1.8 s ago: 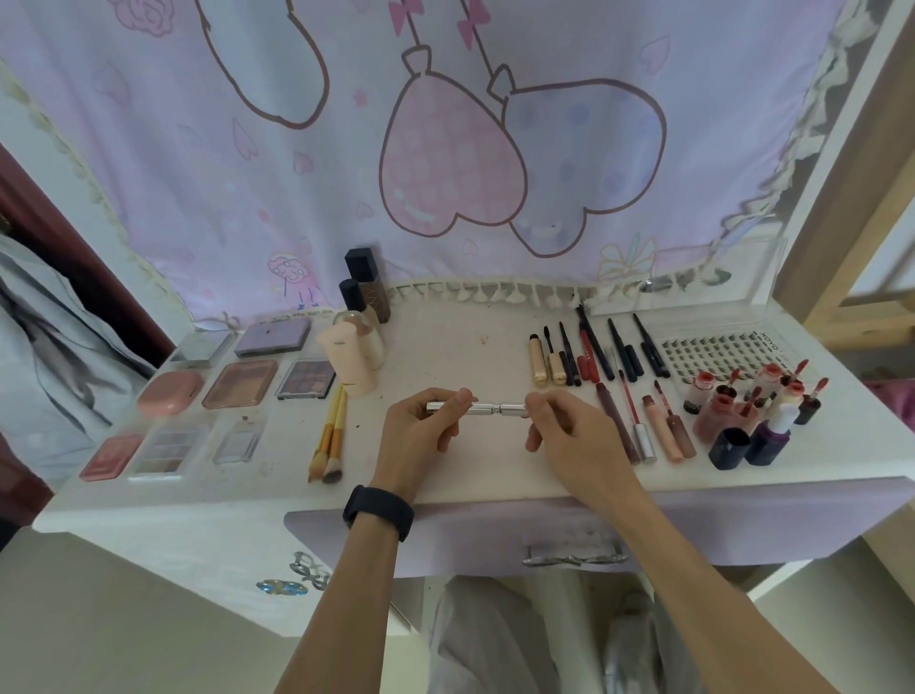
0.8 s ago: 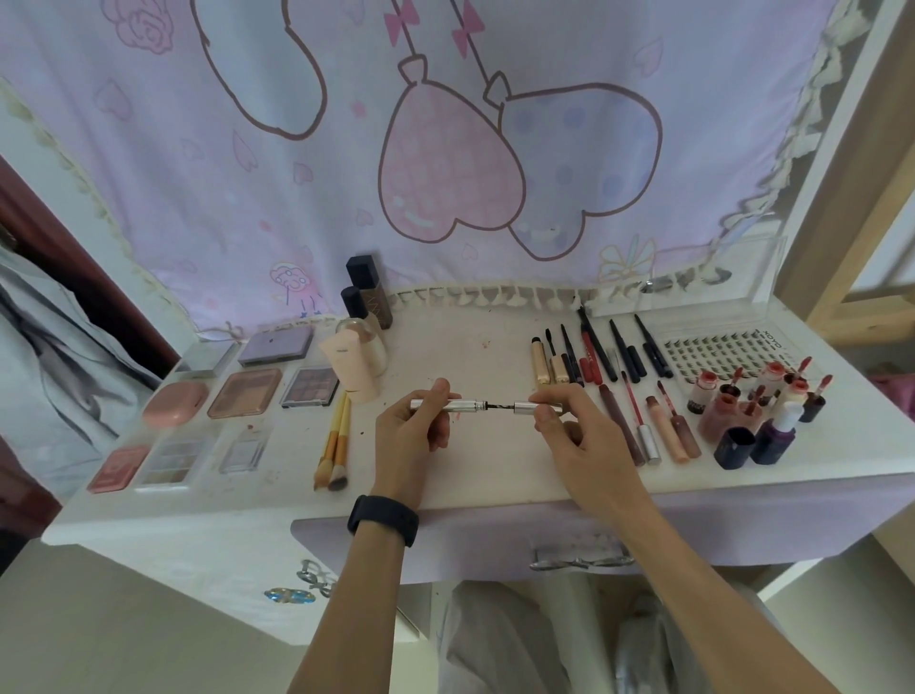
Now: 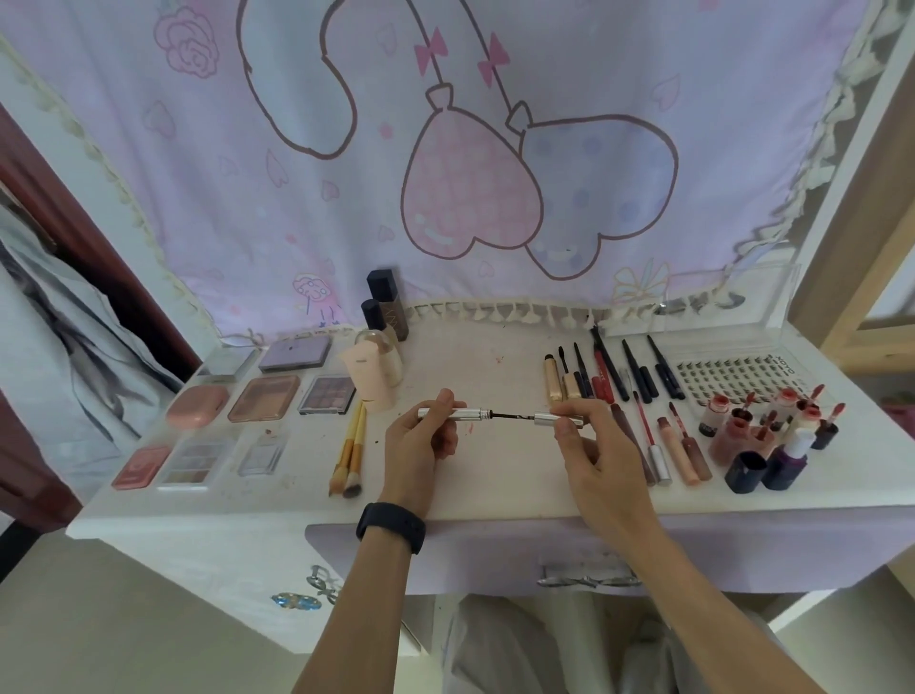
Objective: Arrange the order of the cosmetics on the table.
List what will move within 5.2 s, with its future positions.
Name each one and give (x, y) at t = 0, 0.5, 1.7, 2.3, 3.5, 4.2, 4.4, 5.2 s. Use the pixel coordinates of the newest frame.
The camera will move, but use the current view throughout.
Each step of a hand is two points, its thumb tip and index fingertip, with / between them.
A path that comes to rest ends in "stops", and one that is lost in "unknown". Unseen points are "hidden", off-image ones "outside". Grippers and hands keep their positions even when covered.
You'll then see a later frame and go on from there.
slim white mascara tube: (455, 415) (423, 398) (500, 373) (512, 379) (523, 372) (530, 372) stops
mascara wand with white handle: (543, 419) (568, 370) (526, 365) (528, 378) (538, 379) stops
left hand: (447, 393)/(465, 410) (415, 391)/(425, 397) (505, 372)/(500, 386) (519, 371)/(507, 390) (534, 380)/(524, 389) (547, 383)/(532, 386) stops
right hand: (559, 421)/(549, 413) (587, 368)/(575, 363) (530, 379)/(543, 390) (532, 379)/(542, 389) (532, 457)/(530, 454) (535, 457)/(531, 454) (534, 457)/(532, 454) (529, 461)/(528, 452)

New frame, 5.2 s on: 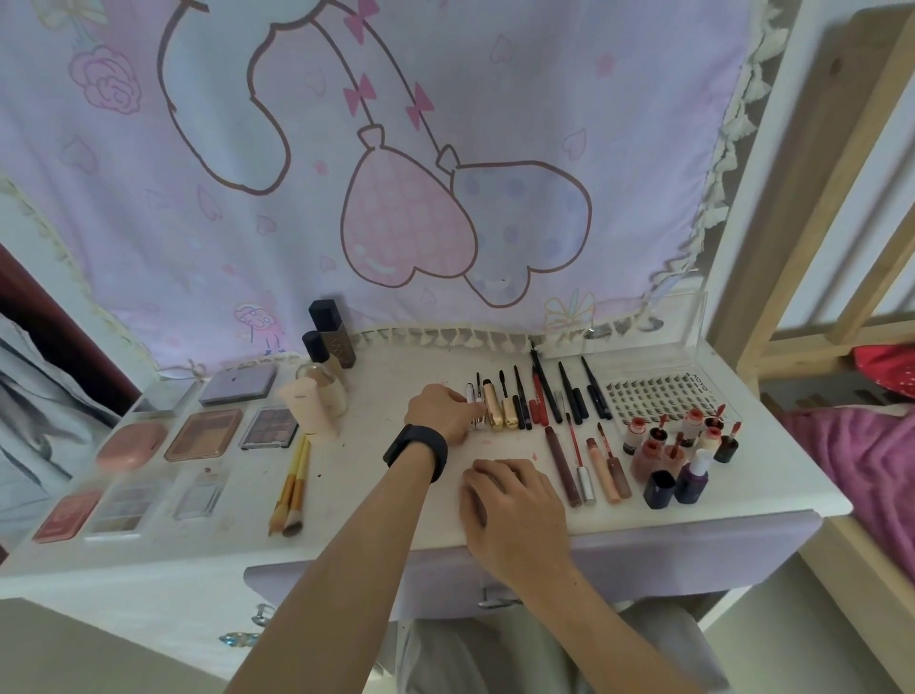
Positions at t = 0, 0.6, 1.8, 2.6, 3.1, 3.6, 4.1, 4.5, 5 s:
peach cosmetic tube: (307, 406) (307, 406) (412, 451) (437, 470) (438, 463) (426, 470) (402, 460) (388, 452) (412, 390)
small peach cap: (323, 436) hidden (461, 451) (479, 462) (485, 457) (484, 454) (475, 430) (467, 439) (455, 357)
left hand: (485, 403)/(472, 415) (371, 414)/(359, 398) (378, 444)/(375, 440) (411, 462)/(425, 451) (437, 464)/(431, 453) (416, 446)/(415, 481) (381, 439)/(397, 446) (378, 444)/(386, 439) (409, 375)/(406, 377)
right hand: (466, 488)/(466, 478) (468, 490)/(470, 481) (466, 476)/(467, 455) (481, 476)/(475, 453) (483, 467)/(478, 448) (474, 464)/(472, 454) (461, 453)/(462, 429) (450, 455)/(462, 442) (443, 356)/(453, 351)

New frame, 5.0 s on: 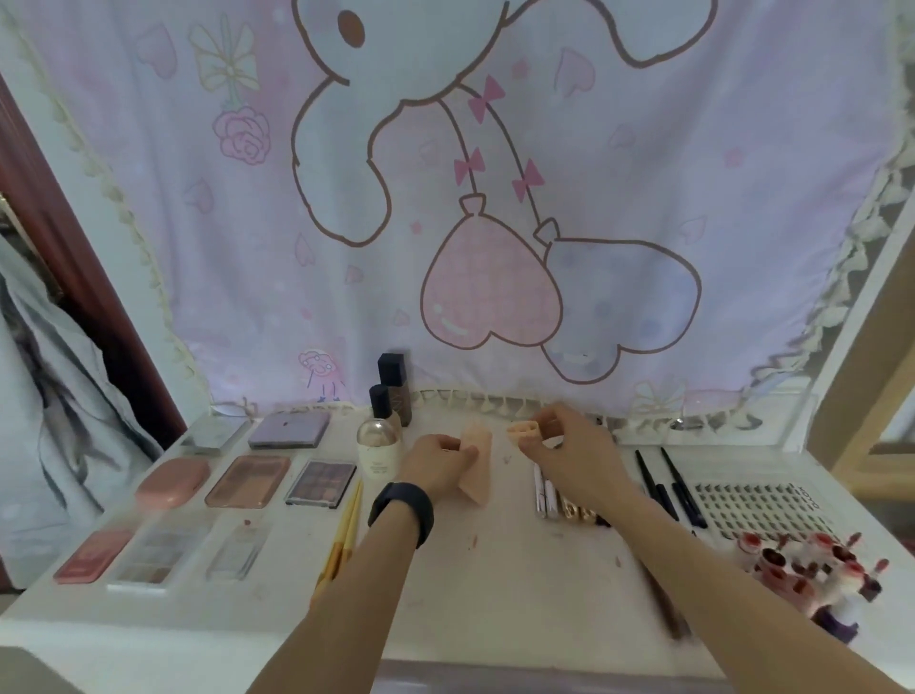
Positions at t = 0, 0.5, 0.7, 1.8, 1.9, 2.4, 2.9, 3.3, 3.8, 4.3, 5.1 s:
peach cosmetic tube: (476, 462) (485, 445) (483, 440) (475, 439) stops
small peach cap: (523, 431) (513, 428) (509, 425) (502, 419) stops
rounded cream bottle: (379, 459) (379, 459) (379, 459) (379, 459) (379, 459) (382, 454) (386, 440) (485, 549) (511, 567) (500, 560) (494, 558)
shiny domed cap: (376, 432) (376, 432) (376, 432) (376, 432) (376, 432) (375, 435) (383, 422) (503, 525) (561, 564) (541, 559) (545, 560)
left hand: (476, 446)/(468, 447) (485, 437)/(468, 417) (482, 433)/(470, 415) (457, 429)/(465, 417) (429, 433)/(438, 421) (411, 457)/(344, 434) (419, 432)/(387, 427) (529, 567)/(499, 506) (559, 605)/(517, 525) (496, 535)/(507, 540) (476, 528)/(486, 562)
right hand: (521, 431)/(531, 426) (511, 419)/(523, 425) (522, 418)/(525, 423) (513, 413)/(514, 408) (505, 438)/(503, 427) (505, 620)/(514, 582) (505, 619)/(513, 578) (563, 568)/(545, 546) (573, 544)/(546, 579) (546, 531)/(540, 589) (538, 572)/(537, 524)

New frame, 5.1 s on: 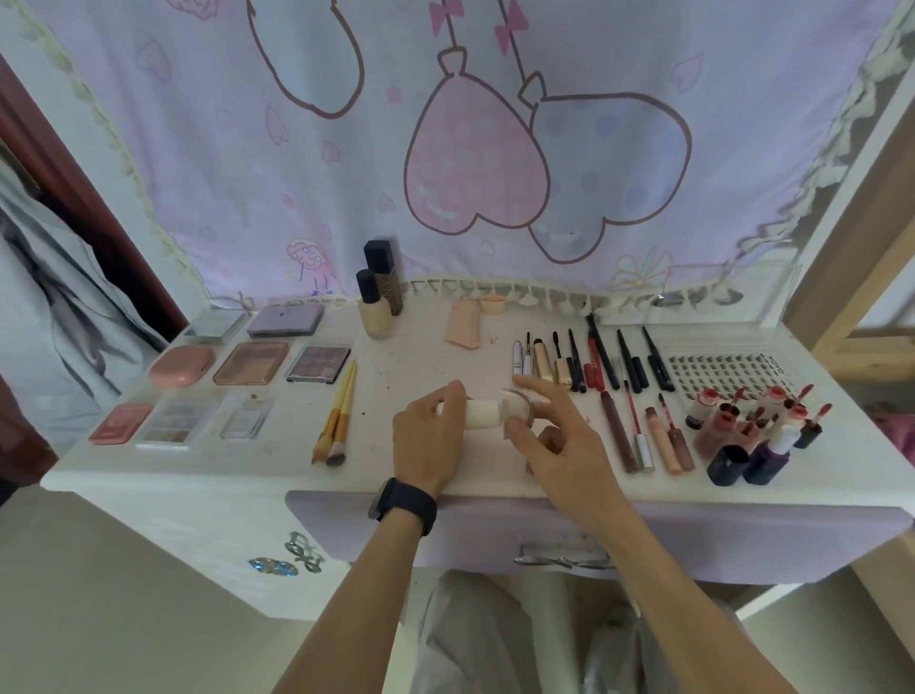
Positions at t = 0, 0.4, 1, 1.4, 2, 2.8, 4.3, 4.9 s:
rounded cream bottle: (473, 414) (475, 416) (476, 415) (465, 403) (434, 368) (440, 337) (455, 340) (455, 340)
shiny domed cap: (516, 409) (513, 417) (523, 410) (528, 406) (512, 415) (478, 334) (496, 352) (496, 352)
left hand: (455, 384)/(467, 418) (454, 390)/(477, 415) (454, 386)/(476, 409) (434, 377)/(464, 394) (440, 363)/(433, 351) (444, 346)/(431, 328) (397, 333)/(387, 310) (396, 313)/(367, 305)
right hand: (510, 420)/(511, 380) (525, 395)/(510, 415) (516, 424)/(518, 386) (520, 421)/(526, 396) (501, 426)/(517, 406) (482, 340)/(475, 324) (477, 386)/(476, 364) (474, 448)/(488, 423)

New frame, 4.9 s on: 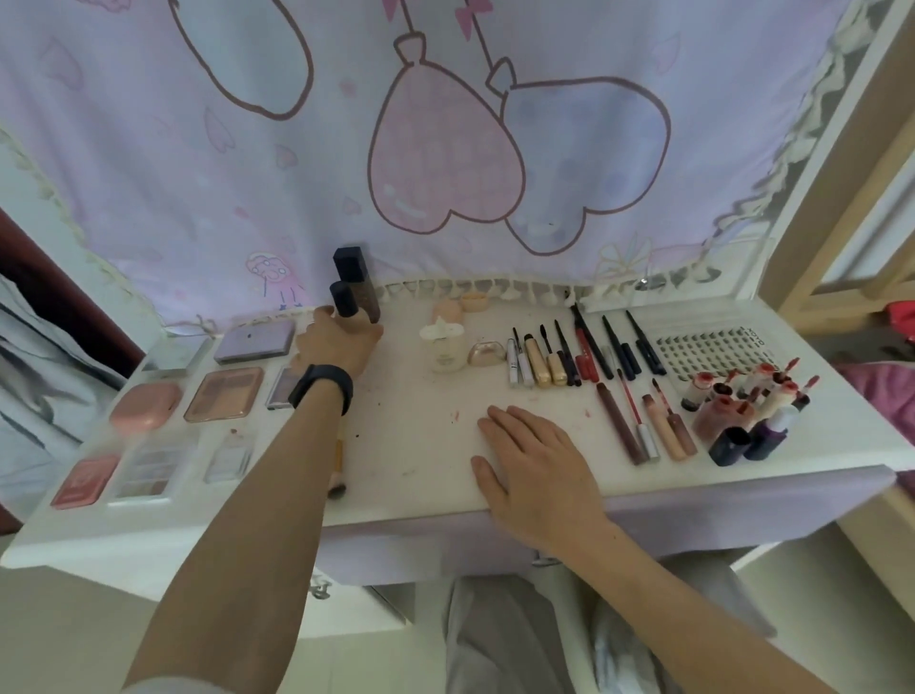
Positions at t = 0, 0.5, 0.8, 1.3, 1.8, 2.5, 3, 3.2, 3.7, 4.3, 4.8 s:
beige foundation bottle: (353, 323) (335, 331) (418, 412) (487, 439) (473, 448) (475, 445) (476, 441) (478, 444) (478, 443) (475, 444) (462, 434)
black cap with applicator: (345, 298) (322, 296) (450, 383) (530, 420) (504, 437) (514, 437) (518, 428) (514, 434) (520, 430) (520, 431) (531, 414)
left hand: (377, 324)/(344, 317) (357, 323)/(337, 308) (443, 423)/(420, 360) (516, 454)/(492, 408) (450, 409)/(471, 453) (456, 415)/(467, 461) (454, 414)/(466, 459) (454, 416)/(468, 462) (454, 415)/(466, 462) (453, 415)/(465, 463) (436, 412)/(457, 447)
right hand: (480, 459)/(488, 429) (478, 455)/(482, 415) (500, 419)/(492, 407) (536, 383)/(551, 443) (510, 407)/(534, 453) (521, 418)/(520, 432) (522, 429)/(514, 403) (516, 417)/(513, 425) (522, 434)/(513, 401) (522, 417)/(517, 423) (527, 412)/(515, 406)

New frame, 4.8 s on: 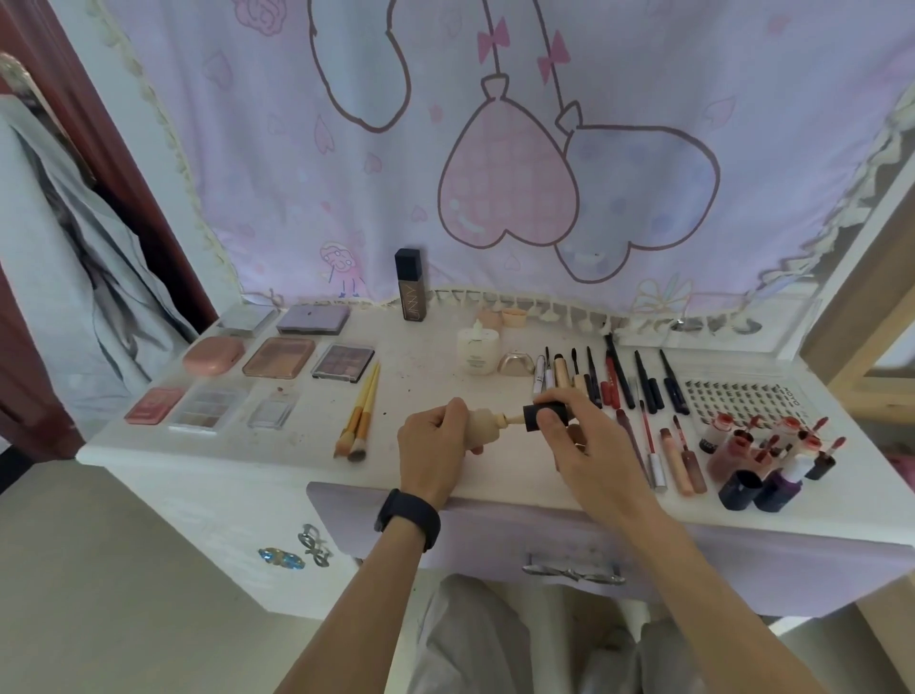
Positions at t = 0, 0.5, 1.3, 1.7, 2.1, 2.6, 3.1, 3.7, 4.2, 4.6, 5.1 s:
beige foundation bottle: (479, 428) (469, 421) (440, 395) (453, 349) (474, 371) (476, 375) stops
black cap with applicator: (545, 416) (545, 396) (571, 371) (550, 356) (524, 366) (515, 379) stops
square brown foundation bottle with black cap: (412, 285) (412, 285) (412, 285) (412, 285) (412, 285) (412, 285) (412, 285) (412, 285) (411, 280) (397, 269) (445, 354)
left hand: (459, 402)/(472, 438) (443, 398)/(468, 424) (441, 356)/(458, 372) (477, 355)/(465, 341) (488, 384)/(474, 360) (486, 390)/(467, 360) (488, 388)/(470, 359) (414, 332)/(393, 303) (435, 295)/(398, 286) (413, 274)/(403, 275) (465, 376)/(451, 361)
right hand: (542, 414)/(531, 406) (541, 394)/(530, 392) (574, 369)/(551, 370) (549, 362)/(540, 353) (515, 376)/(525, 361) (510, 381)/(525, 362) (513, 382)/(528, 362) (503, 447)/(515, 426) (503, 448)/(514, 422) (502, 446)/(512, 417) (517, 430)/(511, 415)

